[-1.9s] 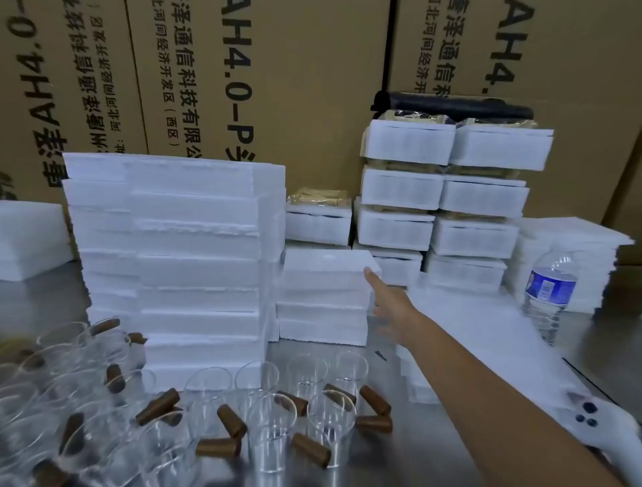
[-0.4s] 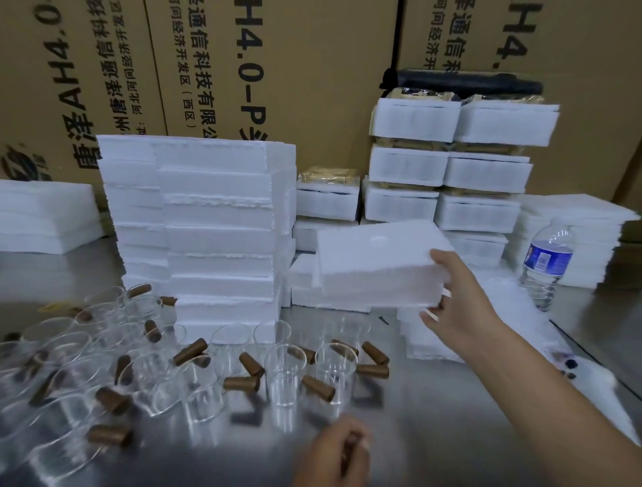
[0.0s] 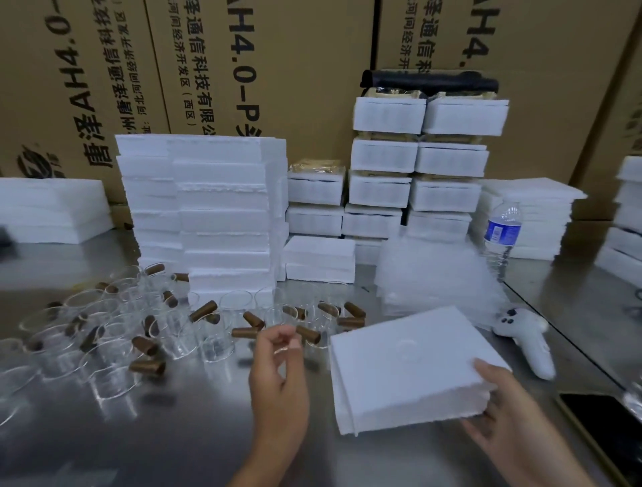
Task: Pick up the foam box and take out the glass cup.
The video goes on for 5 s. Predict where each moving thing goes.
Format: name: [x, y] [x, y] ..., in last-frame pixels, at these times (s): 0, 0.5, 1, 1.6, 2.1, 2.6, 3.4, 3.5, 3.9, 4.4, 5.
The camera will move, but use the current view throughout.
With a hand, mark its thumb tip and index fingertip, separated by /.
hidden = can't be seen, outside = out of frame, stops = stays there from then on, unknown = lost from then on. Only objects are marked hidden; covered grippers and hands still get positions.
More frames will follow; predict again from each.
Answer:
white foam box lid: [416, 363] [421, 371] [272, 362] [262, 388] [246, 389] stops
white foam box base: [413, 412] [429, 424] [409, 391] [391, 395] [402, 400] stops
glass cup with wooden handle: [322, 329] [322, 329] [322, 329] [322, 329] [321, 325] [341, 301] [331, 307] [333, 303] [328, 303] [334, 295] [382, 321]
bubble wrap sheet: [439, 271] [439, 271] [439, 271] [439, 271] [439, 271] [439, 271] [439, 271] [436, 271] [429, 269] [388, 357] [389, 377]
left hand: [297, 335]/[306, 330] [400, 476]/[412, 403] [287, 383]/[259, 382] [272, 420]/[261, 444] [294, 379]/[299, 383] [334, 300]/[313, 285] [352, 318]/[332, 295] [353, 332]/[335, 293] [323, 312]/[325, 286] [329, 310]/[334, 279] [390, 355]/[374, 299]
right hand: [464, 360]/[451, 354] [462, 379]/[452, 383] [456, 396]/[500, 384] [431, 383]/[475, 346] [350, 317]/[343, 316] [370, 302]/[364, 311] [405, 272]/[411, 259] [400, 276]/[407, 264] [404, 253]/[401, 257] [352, 391]/[349, 390] [409, 343]/[402, 330]

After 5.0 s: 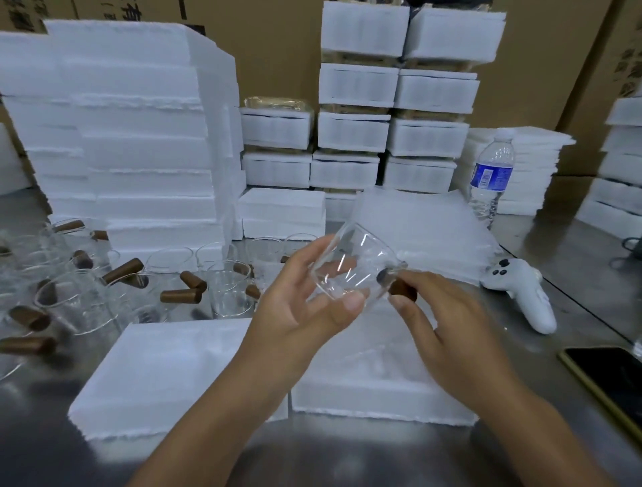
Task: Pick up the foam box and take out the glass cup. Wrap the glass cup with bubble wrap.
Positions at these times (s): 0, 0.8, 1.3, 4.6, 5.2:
glass cup with wooden handle: [356, 265] [395, 249] [427, 226] [303, 255] [305, 268]
bubble wrap sheet: [366, 336] [346, 308] [344, 287] [351, 245] [370, 245]
left hand: [368, 304]/[345, 231] [345, 316]/[334, 289] [318, 291]/[318, 296] [278, 249]/[299, 232] [314, 270]/[311, 234]
right hand: [392, 293]/[383, 279] [433, 271]/[429, 267] [452, 263]/[445, 266] [427, 263]/[385, 268] [447, 256]/[449, 254]

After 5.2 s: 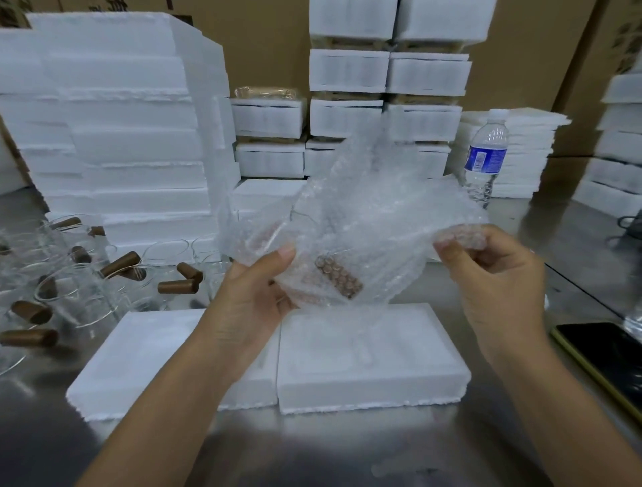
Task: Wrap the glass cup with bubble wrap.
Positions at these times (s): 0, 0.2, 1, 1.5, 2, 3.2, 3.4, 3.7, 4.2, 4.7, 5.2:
glass cup with wooden handle: [291, 249] [299, 262] [307, 260] [332, 282] [350, 299] [359, 307] [353, 298] [350, 298] [349, 300] [325, 281] [333, 327]
bubble wrap sheet: [356, 226] [374, 228] [377, 215] [386, 227] [369, 251] [370, 284] [362, 289] [355, 289] [350, 295] [334, 282] [339, 328]
left hand: [301, 251]/[302, 219] [318, 278]/[311, 255] [328, 253]/[313, 218] [359, 300]/[345, 253] [385, 321]/[370, 256] [391, 337]/[371, 238] [383, 328]/[372, 244] [383, 323]/[369, 277] [387, 335]/[360, 254] [345, 307]/[328, 243] [330, 293]/[333, 265]
right hand: [434, 235]/[436, 234] [451, 226]/[455, 233] [376, 266]/[365, 267] [404, 253]/[391, 275] [388, 266]/[363, 267] [381, 282]/[373, 273] [387, 277]/[348, 284] [387, 278]/[387, 270] [375, 286]/[362, 334] [391, 269]/[383, 279] [377, 299]/[375, 311]

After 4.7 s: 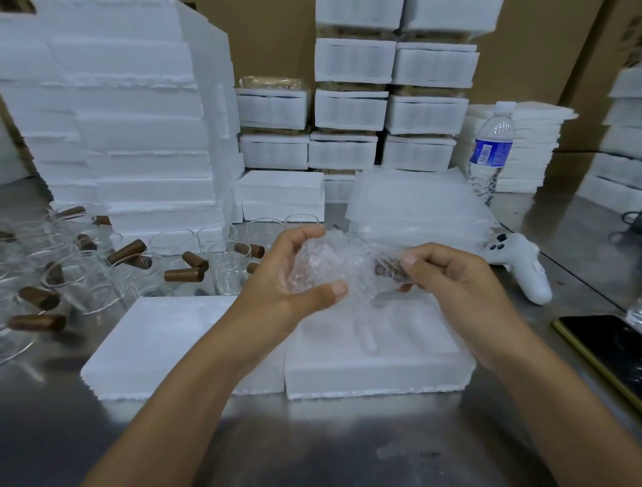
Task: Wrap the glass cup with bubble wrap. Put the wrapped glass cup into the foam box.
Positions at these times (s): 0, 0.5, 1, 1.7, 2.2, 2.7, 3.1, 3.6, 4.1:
white foam box lid: [176, 343] [176, 343] [176, 343] [156, 353] [209, 115] [415, 279] [390, 304] [385, 316] [374, 317]
white foam box base: [378, 349] [378, 349] [378, 349] [378, 349] [378, 349] [378, 349] [378, 349] [378, 349] [366, 377]
glass cup with wooden handle: [331, 269] [338, 315] [345, 319] [336, 325] [336, 325] hidden hidden hidden hidden
bubble wrap sheet: [341, 269] [345, 315] [349, 320] [348, 325] [348, 325] [348, 325] hidden hidden hidden
left hand: [353, 294]/[335, 231] [336, 282]/[339, 254] [320, 290]/[356, 268] [285, 359]/[277, 310] unknown
right hand: [397, 258]/[389, 268] [383, 288]/[380, 299] [402, 280]/[394, 264] [427, 283]/[422, 277] [455, 290]/[454, 286] [510, 261]/[479, 244] [454, 261]/[431, 275] [443, 280]/[416, 286] [434, 285]/[421, 292]

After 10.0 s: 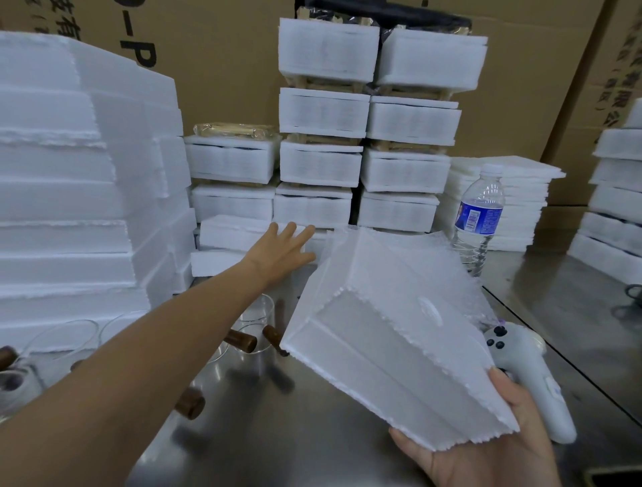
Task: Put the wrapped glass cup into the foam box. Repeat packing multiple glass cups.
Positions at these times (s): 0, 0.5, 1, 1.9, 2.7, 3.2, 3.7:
white foam box lid: hidden hidden [425, 322] [435, 322] [502, 322] [451, 296] hidden
white foam box base: hidden hidden [377, 370] [386, 370] [450, 347] [409, 335] hidden
two-piece white foam box: hidden hidden [255, 253] [256, 232] outside outside hidden

